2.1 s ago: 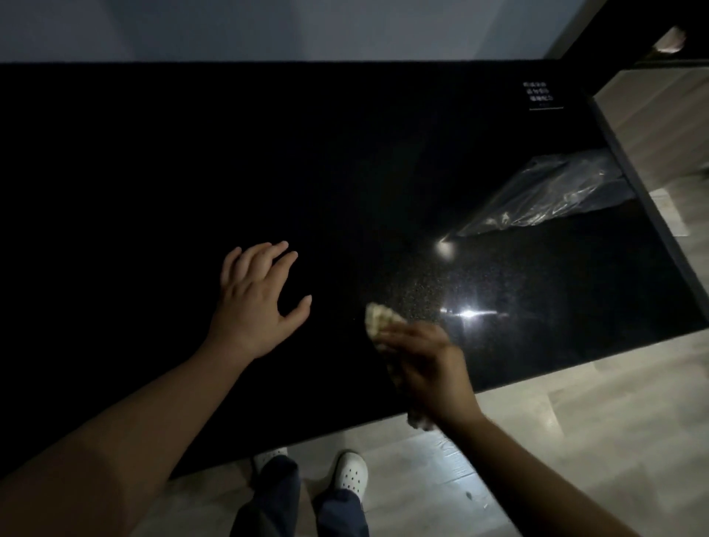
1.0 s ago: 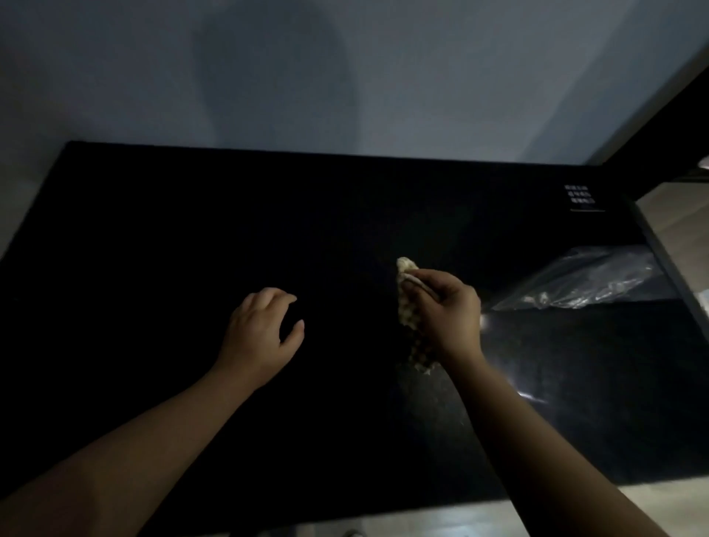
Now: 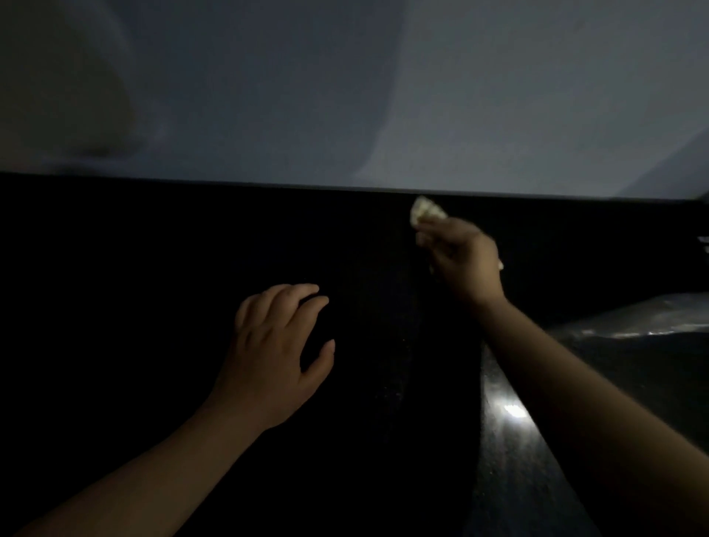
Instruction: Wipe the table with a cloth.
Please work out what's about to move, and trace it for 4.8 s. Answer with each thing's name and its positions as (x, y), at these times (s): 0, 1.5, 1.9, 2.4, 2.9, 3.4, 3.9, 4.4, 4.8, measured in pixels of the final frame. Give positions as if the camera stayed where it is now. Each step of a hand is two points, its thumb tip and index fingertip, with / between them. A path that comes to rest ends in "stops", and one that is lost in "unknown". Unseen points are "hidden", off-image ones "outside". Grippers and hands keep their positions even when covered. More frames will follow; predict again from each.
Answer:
checkered cloth: (432, 226) (430, 438) (450, 380) (478, 398) (493, 466) outside outside outside outside
left hand: (331, 340)/(321, 302) (336, 341)/(325, 300) (337, 372)/(331, 350) (357, 479)/(342, 421) outside/(347, 522) outside outside outside outside
right hand: (420, 240)/(418, 224) (433, 432)/(421, 446) (445, 393)/(435, 375) (464, 406)/(460, 386) (475, 461)/(467, 441) outside outside outside outside

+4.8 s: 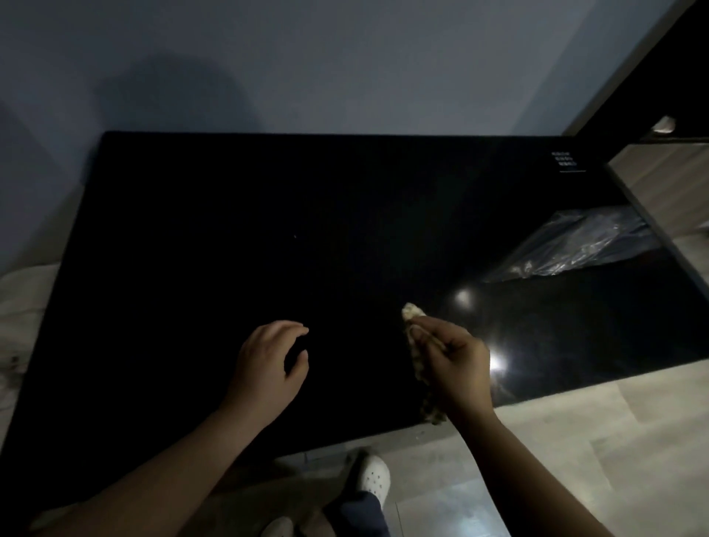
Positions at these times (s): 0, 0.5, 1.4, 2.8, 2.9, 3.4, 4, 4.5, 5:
checkered cloth: (420, 357) (400, 207) (369, 148) (369, 257) (379, 259) (381, 323) (397, 386) (347, 437) (374, 282)
left hand: (306, 348)/(304, 330) (311, 229)/(302, 221) (307, 216)/(295, 198) (325, 268)/(321, 251) (324, 271)/(320, 253) (323, 311)/(321, 289) (319, 350)/(317, 320) (304, 373)/(307, 346) (256, 295)/(258, 282)
right hand: (414, 332)/(410, 319) (396, 186)/(395, 173) (365, 151)/(359, 143) (370, 271)/(359, 260) (376, 263)/(368, 253) (383, 333)/(370, 322) (394, 383)/(382, 375) (345, 445)/(335, 437) (367, 259)/(364, 251)

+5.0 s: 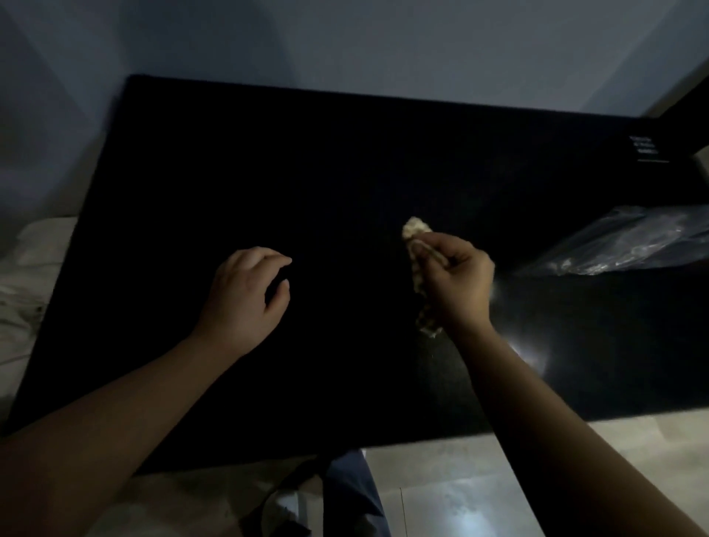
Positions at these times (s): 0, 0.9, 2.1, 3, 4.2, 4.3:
checkered cloth: (420, 272) (395, 102) (389, 129) (359, 217) (326, 331) (334, 342)
left hand: (287, 276)/(288, 259) (317, 180)/(310, 171) (313, 182)/(307, 174) (306, 180)/(303, 180) (242, 293)/(247, 276) (240, 303)/(244, 284)
right hand: (415, 245)/(412, 236) (392, 93)/(388, 88) (381, 117)/(380, 125) (359, 228)/(349, 219) (326, 346)/(313, 334) (331, 346)/(320, 338)

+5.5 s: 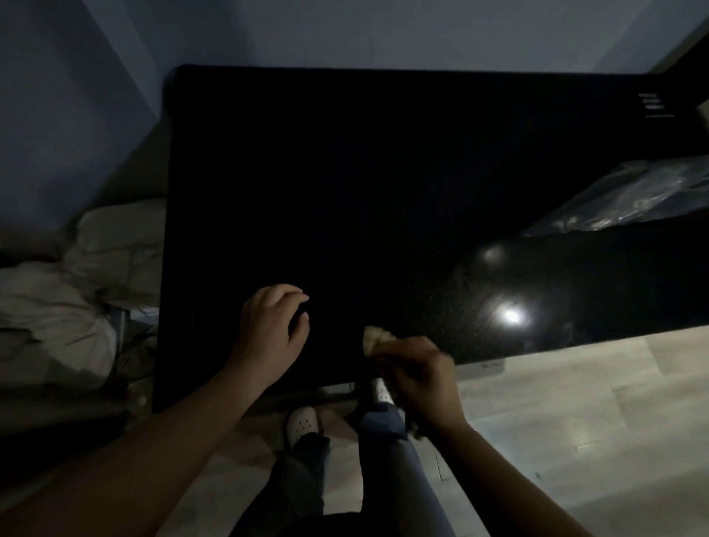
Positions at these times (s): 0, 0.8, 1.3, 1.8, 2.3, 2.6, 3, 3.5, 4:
checkered cloth: (383, 357) (393, 128) (374, 82) (352, 121) (351, 144) (374, 129) (357, 181) (351, 193) (354, 203)
left hand: (307, 313)/(304, 302) (300, 162)/(294, 160) (304, 166)/(295, 157) (302, 163)/(294, 156) (302, 164)/(295, 157) (304, 164)/(295, 159) (303, 161)/(295, 158) (300, 163)/(300, 163) (301, 231)/(297, 218)
right hand: (382, 359)/(373, 351) (387, 102)/(385, 96) (366, 59)/(362, 58) (347, 114)/(343, 117) (348, 148)/(342, 145) (369, 110)/(363, 104) (358, 185)/(352, 181) (354, 199)/(346, 197) (353, 211)/(344, 204)

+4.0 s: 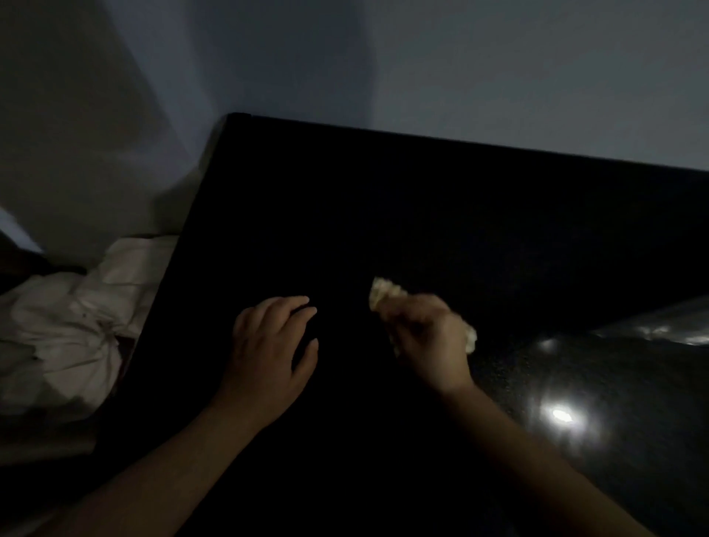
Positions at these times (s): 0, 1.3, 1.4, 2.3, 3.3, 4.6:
checkered cloth: (392, 308) (375, 439) (412, 420) (400, 472) (380, 399) (367, 167)
left hand: (314, 337)/(316, 311) (312, 338)/(312, 308) (313, 338)/(314, 308) (295, 465)/(298, 424) (229, 380)/(246, 349) (258, 241)/(257, 226)
right hand: (389, 316)/(378, 308) (369, 440)/(358, 434) (409, 386)/(400, 390) (395, 474)/(389, 457) (381, 361)/(370, 357) (360, 158)/(356, 160)

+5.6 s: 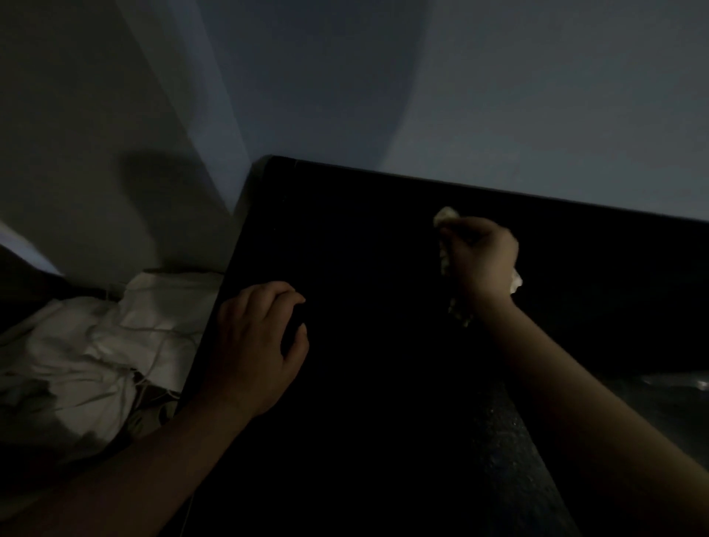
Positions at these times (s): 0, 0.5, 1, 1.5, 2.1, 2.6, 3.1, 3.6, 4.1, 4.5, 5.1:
checkered cloth: (448, 255) (406, 317) (412, 331) (413, 345) (390, 402) (413, 404) (428, 439) outside outside outside (418, 487)
left hand: (301, 326)/(300, 301) (302, 326)/(301, 303) (301, 327)/(299, 302) (302, 328)/(300, 302) (300, 327)/(296, 304) (258, 450)/(262, 405) (239, 510)/(247, 453) (236, 519)/(243, 458) (234, 527)/(242, 461) outside/(243, 462) (218, 415)/(209, 366)
right hand: (443, 225)/(438, 220) (400, 308)/(389, 300) (401, 338)/(393, 320) (405, 350)/(400, 325) (386, 408)/(373, 389) (407, 415)/(400, 392) (420, 423)/(413, 406) (414, 534)/(408, 515) outside outside (417, 440)/(410, 421)

